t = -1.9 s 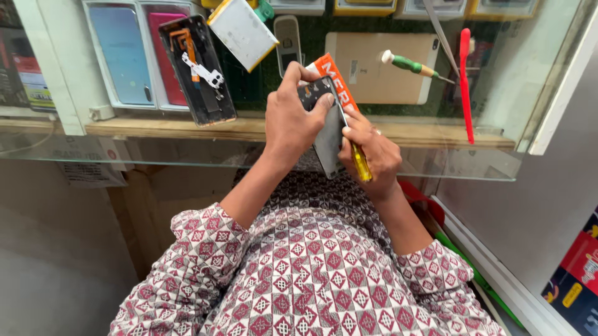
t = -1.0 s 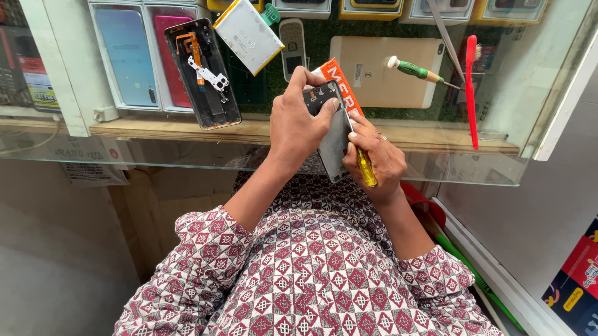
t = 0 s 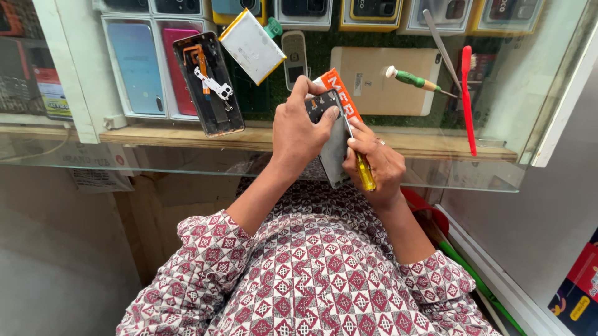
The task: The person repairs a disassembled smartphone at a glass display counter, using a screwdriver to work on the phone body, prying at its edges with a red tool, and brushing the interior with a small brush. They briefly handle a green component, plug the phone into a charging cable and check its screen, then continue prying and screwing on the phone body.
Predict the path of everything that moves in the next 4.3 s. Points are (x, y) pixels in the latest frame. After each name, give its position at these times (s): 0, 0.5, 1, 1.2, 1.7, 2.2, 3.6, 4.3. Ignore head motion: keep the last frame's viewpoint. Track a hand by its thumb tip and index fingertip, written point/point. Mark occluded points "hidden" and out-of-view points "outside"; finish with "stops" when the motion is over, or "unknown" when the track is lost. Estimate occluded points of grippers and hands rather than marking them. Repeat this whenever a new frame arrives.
disassembled grey smartphone body: (331, 137) (331, 137) (332, 137) (332, 136) (332, 137) (333, 137) (336, 133) (343, 129)
yellow-handled screwdriver: (360, 161) (359, 156) (360, 155) (360, 154) (357, 150) (359, 153) (359, 142) (361, 137)
left hand: (336, 107)/(319, 94) (337, 107)/(319, 93) (337, 106)/(319, 91) (337, 108)/(319, 94) (337, 107)/(319, 93) (337, 106)/(320, 92) (342, 103)/(326, 89) (347, 100)/(331, 84)
right hand: (349, 144)/(353, 139) (349, 143)/(351, 137) (348, 140)/(352, 133) (348, 139)/(353, 134) (347, 136)/(351, 130) (348, 136)/(353, 130) (348, 130)/(352, 123) (349, 125)/(358, 118)

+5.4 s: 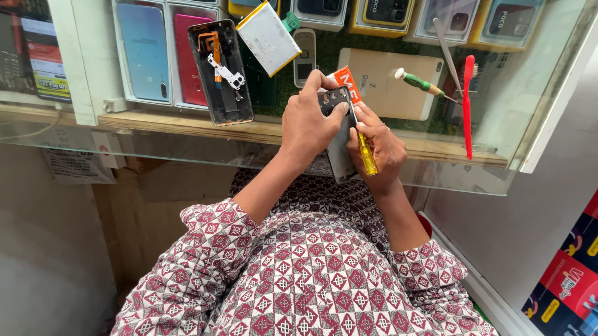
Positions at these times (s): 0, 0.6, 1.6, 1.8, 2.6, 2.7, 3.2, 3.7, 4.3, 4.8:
yellow-handled screwdriver: (363, 144) (362, 145) (359, 141) (356, 139) (357, 135) (356, 135) (355, 129) (355, 127) stops
right hand: (351, 128)/(360, 127) (351, 125)/(358, 124) (348, 125)/(356, 122) (346, 122)/(354, 121) (348, 122)/(355, 119) (347, 122)/(356, 117) (346, 118)/(353, 114) (346, 115)/(354, 110) stops

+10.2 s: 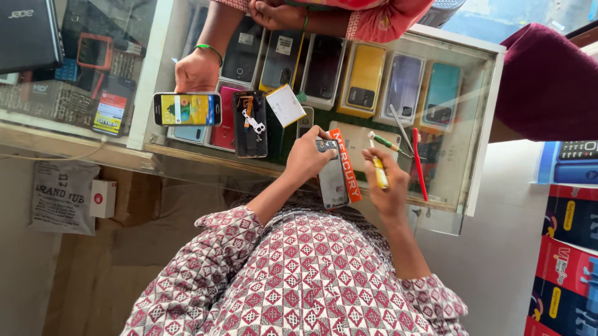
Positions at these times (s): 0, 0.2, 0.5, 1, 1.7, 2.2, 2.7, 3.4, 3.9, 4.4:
disassembled grey smartphone body: (332, 174) (332, 174) (348, 230) (339, 250) (346, 250) (333, 234) (326, 233) (341, 300) (316, 220) (308, 195)
yellow-handled screwdriver: (378, 168) (394, 162) (383, 170) stops
red toothbrush: (419, 164) (419, 164) (419, 164) (424, 157) (382, 197) (378, 248) (380, 273) (420, 208) (439, 182) (445, 191)
left hand: (335, 152)/(326, 139) (332, 149)/(326, 137) (345, 185)/(357, 170) (340, 208)/(349, 195) (349, 215)/(355, 199) (337, 198)/(344, 182) (324, 196)/(331, 183) (352, 242)/(370, 229) (314, 184)/(317, 172) (306, 170)/(302, 164)
right hand: (369, 160)/(371, 150) (374, 164)/(385, 176) (369, 176)/(384, 184) (425, 163)/(430, 164) (383, 208)/(376, 213) (375, 247)/(377, 249) (385, 269)/(383, 271) (424, 219)/(416, 218) (438, 188)/(443, 184) (402, 128)/(406, 126)

